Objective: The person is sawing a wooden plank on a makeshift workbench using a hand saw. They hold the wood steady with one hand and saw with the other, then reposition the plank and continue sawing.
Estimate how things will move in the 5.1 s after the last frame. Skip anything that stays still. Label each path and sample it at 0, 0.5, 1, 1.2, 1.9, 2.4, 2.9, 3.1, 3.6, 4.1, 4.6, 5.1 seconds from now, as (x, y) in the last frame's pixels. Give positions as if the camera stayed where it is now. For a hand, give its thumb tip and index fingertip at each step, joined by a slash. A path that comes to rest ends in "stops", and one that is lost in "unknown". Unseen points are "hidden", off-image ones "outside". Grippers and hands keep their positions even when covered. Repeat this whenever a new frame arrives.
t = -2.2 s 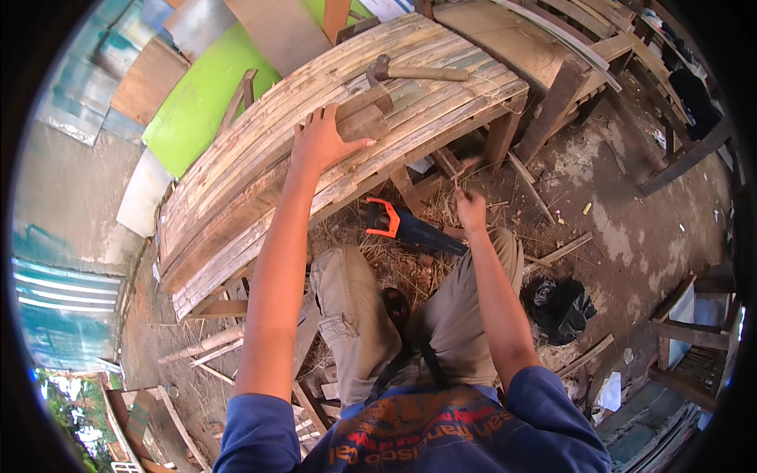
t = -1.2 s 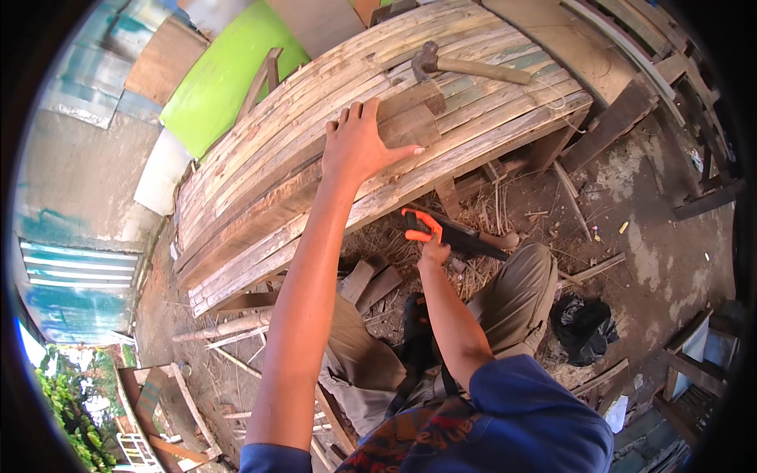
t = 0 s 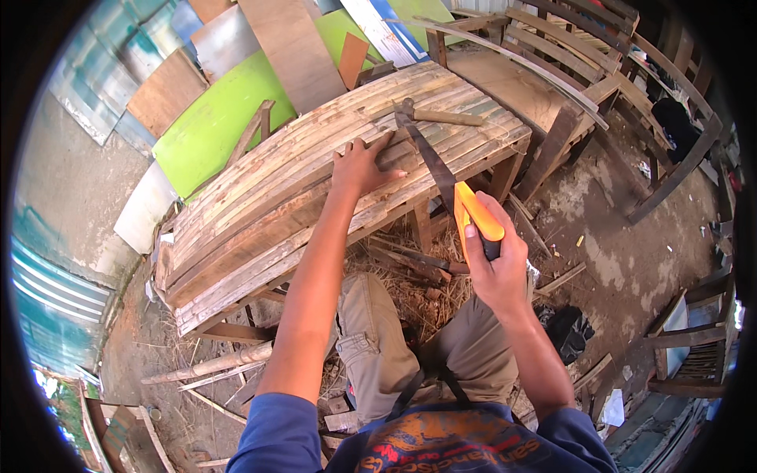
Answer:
hand saw with orange handle: (447, 184) (490, 176) (519, 183) (520, 180) (506, 164) (486, 166) (447, 151) (443, 159) (445, 154) (448, 153) (438, 158) (441, 155)
right hand: (470, 228)/(483, 195) (481, 220)/(487, 186) (472, 238)/(489, 193) (468, 244)/(487, 193) (465, 232)/(481, 183) (486, 226)/(496, 189) (470, 192)/(475, 164) (469, 202)/(470, 176) (466, 201)/(472, 168) (468, 202)/(476, 170) (465, 204)/(468, 178) (471, 194)/(476, 167)

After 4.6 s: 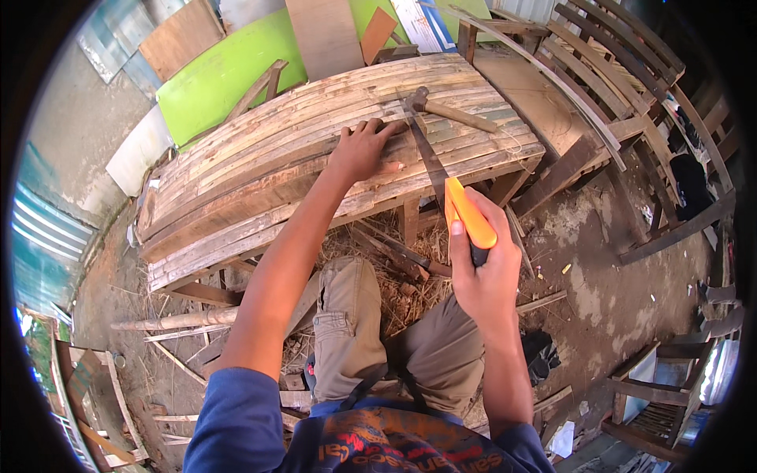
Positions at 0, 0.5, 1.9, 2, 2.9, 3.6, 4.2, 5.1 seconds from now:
hand saw with orange handle: (440, 177) (444, 176) (433, 145) (441, 171) (435, 141) (437, 146) (436, 151) (528, 250)
left hand: (396, 169)/(399, 125) (397, 171)/(398, 125) (402, 174)/(390, 120) (401, 174)/(380, 121) (406, 171)/(382, 121) (406, 174)/(382, 125) (407, 174)/(382, 124) (407, 168)/(391, 122)
right hand: (460, 225)/(469, 196) (468, 215)/(481, 187) (462, 180)/(471, 157) (467, 202)/(479, 176) (465, 171)/(472, 150) (466, 169)/(471, 154) (461, 181)/(472, 161) (516, 282)/(523, 281)

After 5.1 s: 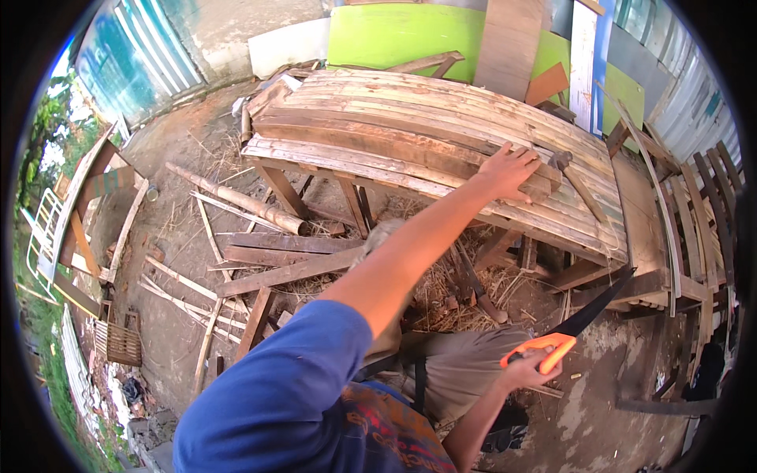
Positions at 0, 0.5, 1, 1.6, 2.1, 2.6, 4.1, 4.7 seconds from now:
hand saw with orange handle: (570, 326) (505, 310) (492, 312) (492, 312) (492, 312) (492, 312) (492, 312) (481, 311)
reddish-brown wooden plank: (400, 148) (418, 154) (407, 149) (393, 150) (367, 173) (387, 109) (433, 105) (433, 105)
dark brown wooden plank: (402, 131) (411, 134) (411, 134) (411, 134) (411, 134) (411, 134) (440, 159) (416, 152)
left hand: (524, 202)/(533, 159) (390, 143)/(375, 115) (255, 126)/(242, 143) (260, 116)/(243, 129) (238, 124)/(241, 132) (255, 98)/(252, 99) (459, 173)/(444, 147) (448, 163)/(427, 140)
right hand: (549, 344)/(553, 347) (464, 300)/(492, 298) (523, 203)/(552, 206) (530, 192)/(548, 202) (534, 234)/(546, 239) (552, 143)/(560, 153) (495, 295)/(491, 302) (434, 307)/(448, 307)

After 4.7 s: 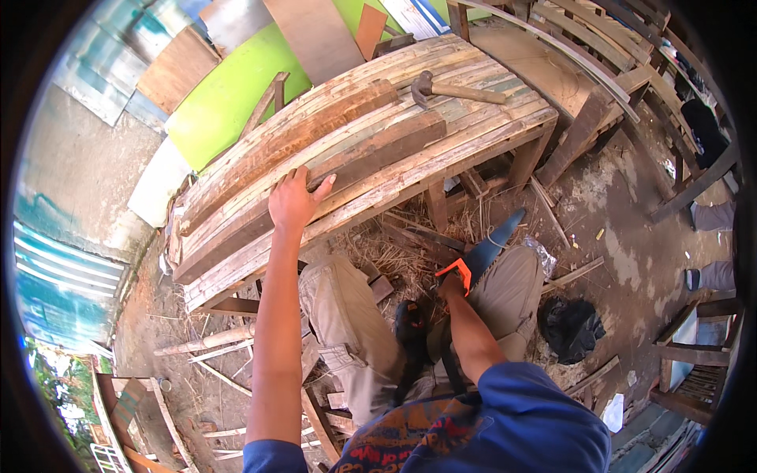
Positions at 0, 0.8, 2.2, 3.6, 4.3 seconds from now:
hand saw with orange handle: (480, 254) (540, 253) (456, 236) (469, 247) (436, 165)
dark brown wooden plank: (310, 187) (301, 194) (291, 209) (296, 206) (296, 203)
left hand: (333, 179)/(303, 175) (393, 138)/(364, 131) (391, 182)/(351, 162) (388, 181)/(351, 161) (398, 187)/(357, 163)
right hand: (438, 288)/(450, 277) (549, 314)/(538, 316) (457, 324)/(462, 327) (468, 319)/(466, 322) (461, 237)/(462, 246)

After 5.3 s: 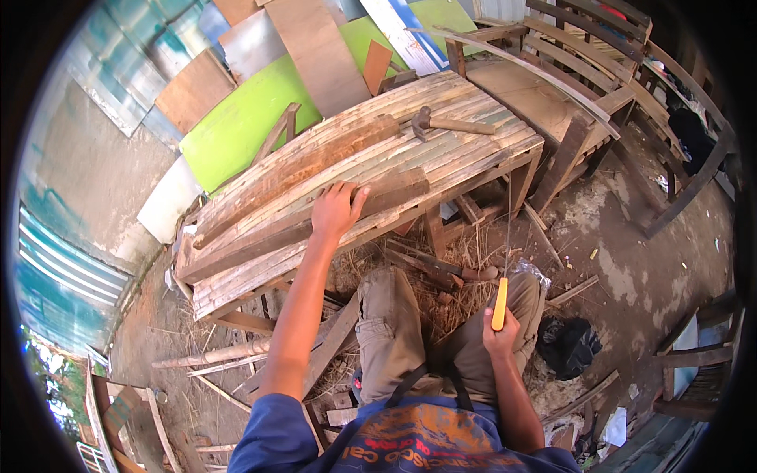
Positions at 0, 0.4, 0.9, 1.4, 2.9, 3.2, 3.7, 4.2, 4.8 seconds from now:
hand saw with orange handle: (506, 263) (510, 252) (502, 253) (480, 253) (461, 232) (455, 238) (441, 233) (427, 213) (432, 230)
left hand: (369, 186)/(357, 184) (361, 165)/(350, 173) (355, 208)/(322, 184) (365, 210)/(338, 184) (390, 174)/(386, 174) (393, 175)/(385, 175) (399, 176)/(390, 168) (408, 188)/(400, 167) (409, 190)/(399, 167)
right hand: (487, 309)/(493, 312) (496, 303)/(496, 304) (488, 310)/(490, 314) (480, 319)/(480, 322) (480, 308)/(476, 305) (469, 308)/(470, 313) (454, 291)/(460, 290) (439, 269)/(447, 269) (435, 285)/(445, 284)

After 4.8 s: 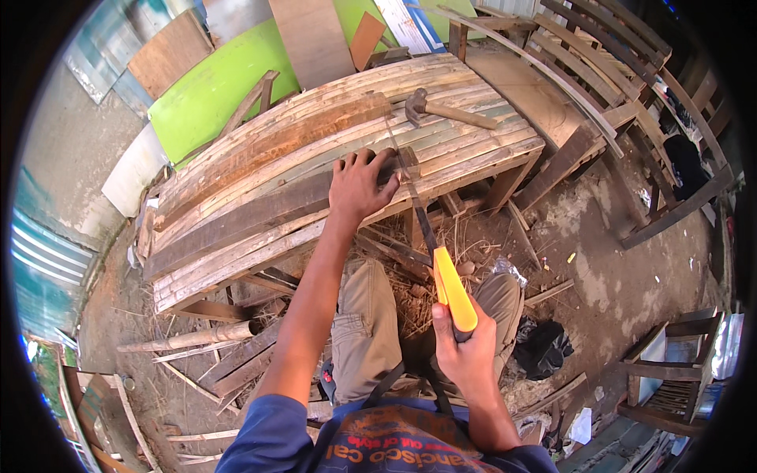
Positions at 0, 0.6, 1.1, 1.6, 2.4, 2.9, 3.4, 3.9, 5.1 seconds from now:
hand saw with orange handle: (428, 234) (416, 199) (427, 230) (424, 211) (417, 194) (415, 170) (417, 198) (442, 243) (435, 258)
left hand: (395, 178)/(386, 151) (393, 179)/(385, 153) (396, 178)/(388, 153) (395, 173)/(388, 148) (386, 163)/(372, 154) (375, 158)/(366, 159) stops
right hand: (429, 299)/(438, 295) (421, 274)/(426, 273) (434, 286)/(439, 289) (435, 272)/(440, 272) (431, 259)/(434, 264) (431, 239)/(430, 244) (438, 261)/(438, 268) (460, 301)/(457, 292) (442, 312)/(440, 306)

